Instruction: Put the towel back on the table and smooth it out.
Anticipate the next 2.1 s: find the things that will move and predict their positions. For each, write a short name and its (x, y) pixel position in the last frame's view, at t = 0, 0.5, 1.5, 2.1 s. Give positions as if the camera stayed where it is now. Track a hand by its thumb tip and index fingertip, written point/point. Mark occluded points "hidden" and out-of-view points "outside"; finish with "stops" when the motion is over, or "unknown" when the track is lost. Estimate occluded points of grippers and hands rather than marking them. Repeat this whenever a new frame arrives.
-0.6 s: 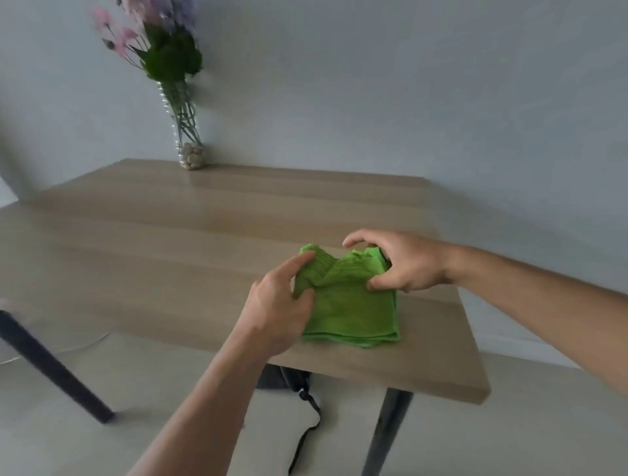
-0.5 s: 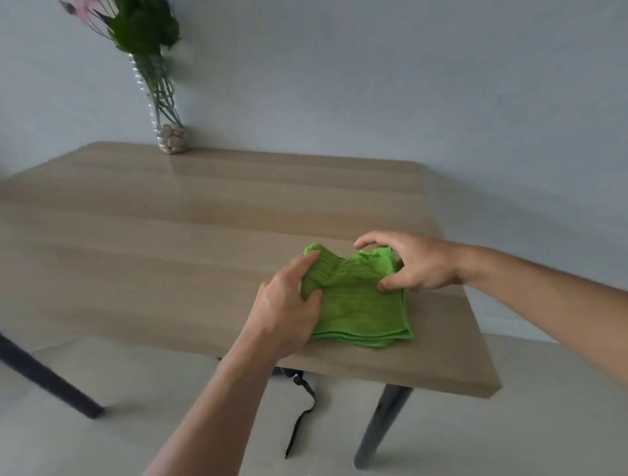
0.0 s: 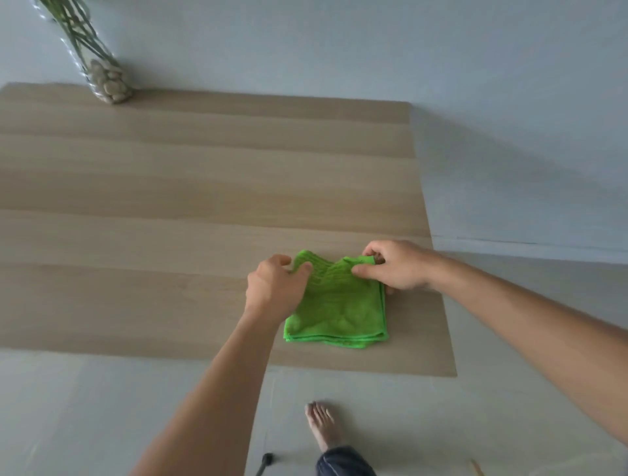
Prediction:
folded green towel: (337, 299) (336, 293) (321, 276) (323, 288)
left hand: (309, 260)/(295, 260) (292, 267)/(303, 256) (311, 272)/(310, 240) (316, 319)/(302, 254)
right hand: (349, 272)/(360, 267) (358, 278)/(355, 270) (332, 277)/(345, 246) (331, 294)/(345, 245)

